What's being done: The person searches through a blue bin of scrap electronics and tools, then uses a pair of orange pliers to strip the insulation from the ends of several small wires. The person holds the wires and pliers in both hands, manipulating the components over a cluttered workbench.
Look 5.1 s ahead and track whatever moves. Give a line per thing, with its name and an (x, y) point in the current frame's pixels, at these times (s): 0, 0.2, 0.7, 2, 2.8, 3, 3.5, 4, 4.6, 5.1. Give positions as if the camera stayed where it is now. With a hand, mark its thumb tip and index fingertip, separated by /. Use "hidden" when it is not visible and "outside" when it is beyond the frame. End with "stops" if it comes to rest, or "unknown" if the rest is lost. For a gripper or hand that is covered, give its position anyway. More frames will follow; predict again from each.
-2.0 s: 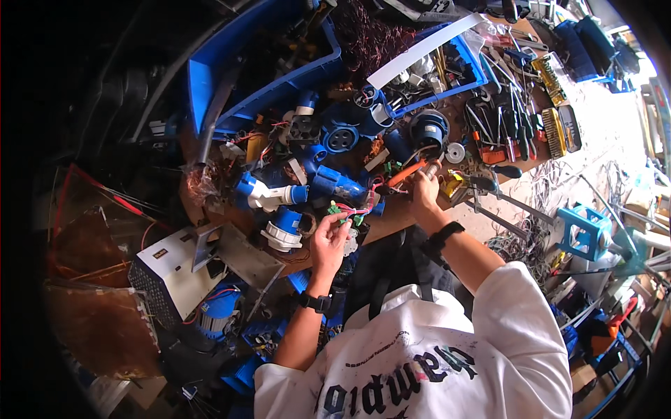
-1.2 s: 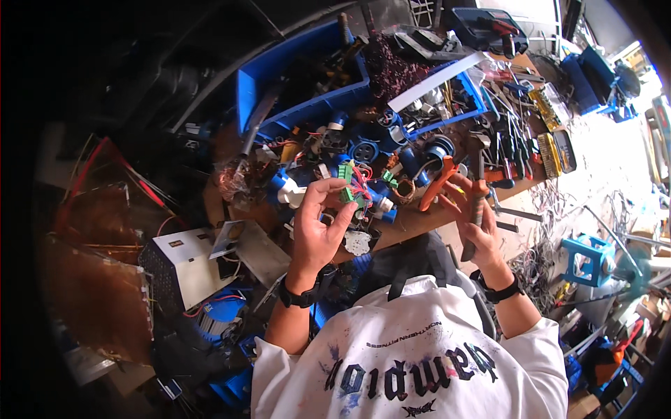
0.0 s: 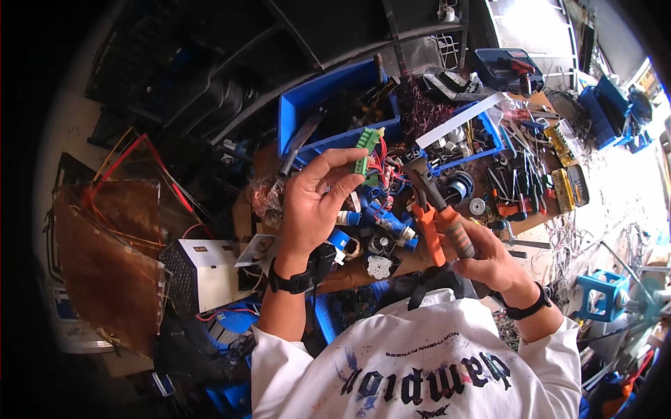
orange-handled pliers: (435, 213) (433, 214) (439, 215) (443, 212) (438, 207) (436, 206) (454, 194) (447, 158) (458, 151) (495, 118)
wire harness with green connectors: (381, 164) (384, 164) (392, 174) (391, 178) (378, 178) (378, 176) (385, 168) (418, 169) (424, 171) (443, 153)
left hand: (361, 178)/(362, 154) (365, 175)/(368, 153) (374, 172)/(382, 151) (376, 153)/(384, 147) (354, 157)/(369, 150) (347, 150)/(365, 141) (338, 133)/(363, 126) (390, 149)/(393, 123) (420, 175)/(413, 162) (410, 195)/(395, 159)
right hand: (459, 268)/(436, 237) (462, 271)/(435, 239) (467, 276)/(437, 226) (460, 261)/(447, 240) (450, 253)/(435, 232) (449, 253)/(435, 230) (446, 243)/(439, 218) (413, 197)/(425, 186) (430, 185)/(438, 182) (468, 136)/(472, 141)

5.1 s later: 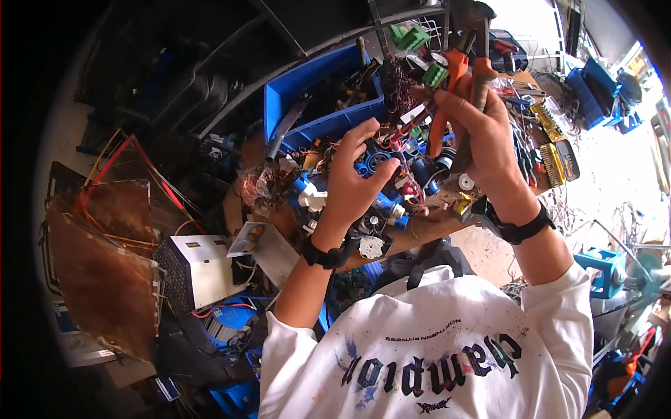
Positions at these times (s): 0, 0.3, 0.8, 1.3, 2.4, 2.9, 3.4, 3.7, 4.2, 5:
orange-handled pliers: (470, 72) (474, 59) (483, 50) (477, 71) (418, 64) (420, 65) (407, 72) (412, 78) (419, 71) (415, 58)
wire harness with green connectors: (421, 110) (417, 101) (427, 97) (422, 137) (380, 180) (379, 181) (379, 179) (378, 182) (381, 182) (388, 169)
left hand: (394, 161)/(377, 127) (395, 171)/(393, 138) (354, 133)/(401, 133) (384, 136)/(391, 136) (372, 107)/(389, 112) (383, 115)/(388, 112) (383, 122)/(385, 124) (381, 125)/(381, 127) (383, 123)/(384, 126) (384, 120)/(393, 122)
right hand: (445, 91)/(450, 97) (450, 75)/(458, 78) (465, 65)/(484, 81) (450, 118)/(478, 127) (393, 87)/(395, 79) (398, 87)/(406, 88) (390, 93)/(395, 95) (392, 108)/(396, 101) (398, 101)/(398, 91) (397, 97)/(410, 86)

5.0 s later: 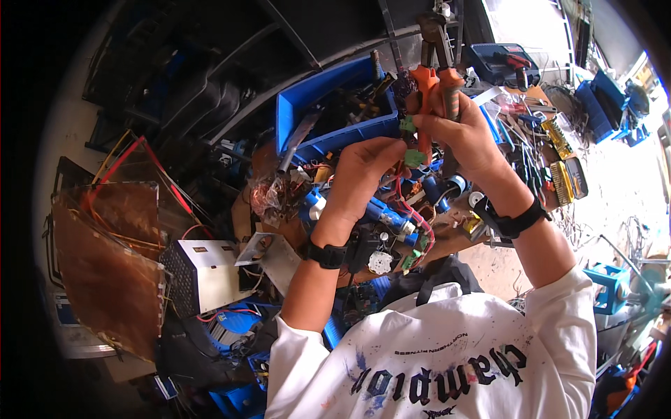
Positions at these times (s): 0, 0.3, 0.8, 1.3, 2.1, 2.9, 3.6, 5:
orange-handled pliers: (437, 83) (434, 80) (433, 82) (443, 108) (430, 171) (436, 169) (441, 170) (446, 177)
wire harness with green connectors: (405, 196) (395, 202) (398, 200) (394, 193) (393, 197) (405, 193) (404, 180) (410, 193)
small green terminal connector: (408, 125) (408, 125) (402, 124) (376, 119) (384, 121) (393, 116) (395, 119) (404, 120)
left hand: (403, 146)/(411, 148) (408, 153)/(404, 151) (400, 139)/(401, 139) (378, 134)/(380, 128) (383, 138)/(385, 138) (393, 134)/(388, 136) (408, 144)/(396, 145) (407, 151)/(398, 113)
right hand: (417, 123)/(430, 112) (414, 119)/(417, 106) (413, 122)/(420, 109) (438, 147)/(427, 118) (448, 208)/(428, 187) (455, 206)/(436, 179) (455, 204)/(446, 189) (457, 201)/(442, 185)

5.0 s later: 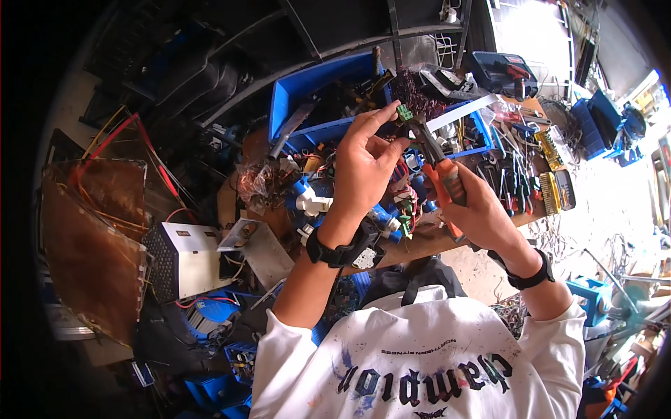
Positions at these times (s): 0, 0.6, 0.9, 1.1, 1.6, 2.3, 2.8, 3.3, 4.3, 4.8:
orange-handled pliers: (439, 172) (436, 170) (431, 173) (428, 171) (425, 169) (419, 167) (418, 169) (416, 162) (412, 162) (424, 138)
wire harness with green connectors: (403, 183) (404, 186) (403, 186) (399, 186) (394, 188) (391, 190) (381, 192) (379, 196) (376, 193) (339, 147)
small green terminal connector: (404, 112) (400, 115) (403, 119) (399, 118) (396, 119) (391, 122) (387, 121) (390, 113) (385, 116) (404, 90)
left hand: (404, 142)/(398, 105) (404, 144)/(397, 110) (401, 145)/(396, 113) (398, 143)/(394, 111) (391, 143)/(388, 113) (387, 133)/(385, 120) (381, 126)/(384, 120) (388, 131)/(382, 131) (382, 133)/(377, 134) (370, 143)/(365, 141)
right hand: (448, 196)/(435, 179) (432, 194)/(432, 174) (423, 191)/(425, 176) (418, 188)/(421, 172) (414, 185)/(417, 175) (407, 182)/(412, 178) (405, 182)/(409, 178) (401, 172)/(403, 174) (395, 173)/(401, 177) (409, 149)/(412, 154)

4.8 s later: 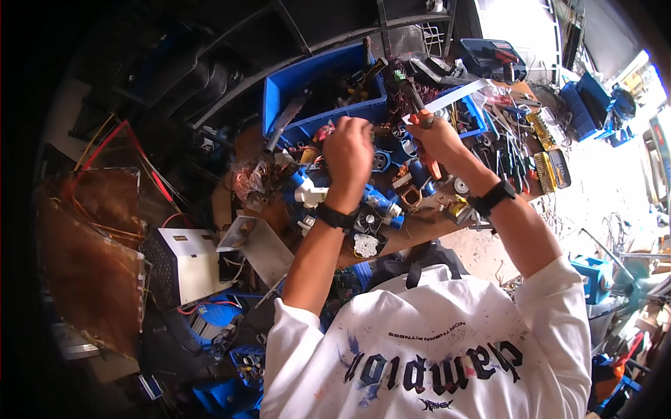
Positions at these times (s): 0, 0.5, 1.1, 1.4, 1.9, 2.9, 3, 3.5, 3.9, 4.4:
orange-handled pliers: (421, 119) (422, 148) (434, 136) (459, 163) (464, 173) (438, 175) (436, 173) (448, 171) (466, 155) (432, 172)
wire harness with green connectors: (338, 133) (375, 171) (372, 190) (394, 189) (414, 176) (391, 175) (391, 175) (391, 175) (398, 183) (397, 168)
small green terminal connector: (399, 74) (391, 100) (428, 85) (460, 115) (462, 126) hidden hidden hidden hidden hidden
left hand: (370, 126)/(365, 124) (368, 101)/(368, 103) (379, 142)/(372, 152) (386, 147)/(383, 159) (417, 135)/(415, 144) (420, 184)/(423, 197) (420, 183)/(421, 196) (414, 180)/(412, 186) (390, 179)/(389, 168) (377, 163)/(377, 155)
right hand: (407, 130)/(411, 136) (410, 163)/(407, 161) (422, 134)/(421, 141) (448, 158)/(448, 165) (456, 169)/(451, 172) (445, 173)/(444, 183) (445, 172)/(442, 179) (461, 197)/(447, 159) (471, 187)/(467, 142) (443, 207)/(430, 157)

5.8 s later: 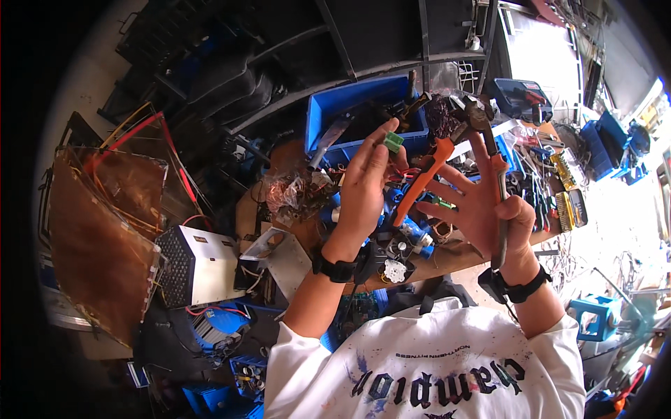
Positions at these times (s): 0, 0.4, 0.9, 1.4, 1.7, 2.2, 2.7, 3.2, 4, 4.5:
orange-handled pliers: (472, 163) (479, 155) (485, 151) (482, 152) (478, 148) (470, 164) (466, 157) (440, 158) (449, 173) (461, 181)
wire harness with green connectors: (404, 175) (408, 170) (409, 167) (407, 165) (403, 161) (406, 161) (409, 164) (397, 164) (405, 168) (409, 166)
left hand: (383, 144)/(394, 125) (399, 150)/(395, 132) (398, 144)/(393, 140) (392, 145)/(395, 142) (388, 144)/(392, 138) (386, 143)/(392, 132) (391, 146)/(397, 135) (388, 143)/(389, 128) (385, 144)/(393, 140) (387, 139)/(391, 131)
right hand: (506, 210)/(465, 132) (517, 198)/(474, 124) (517, 194)/(479, 122) (511, 191)/(471, 119) (504, 183)/(471, 119) (477, 182)/(460, 151) (472, 183)/(454, 143) (448, 182)/(430, 149) (457, 198)/(438, 172) (468, 220)/(450, 178)

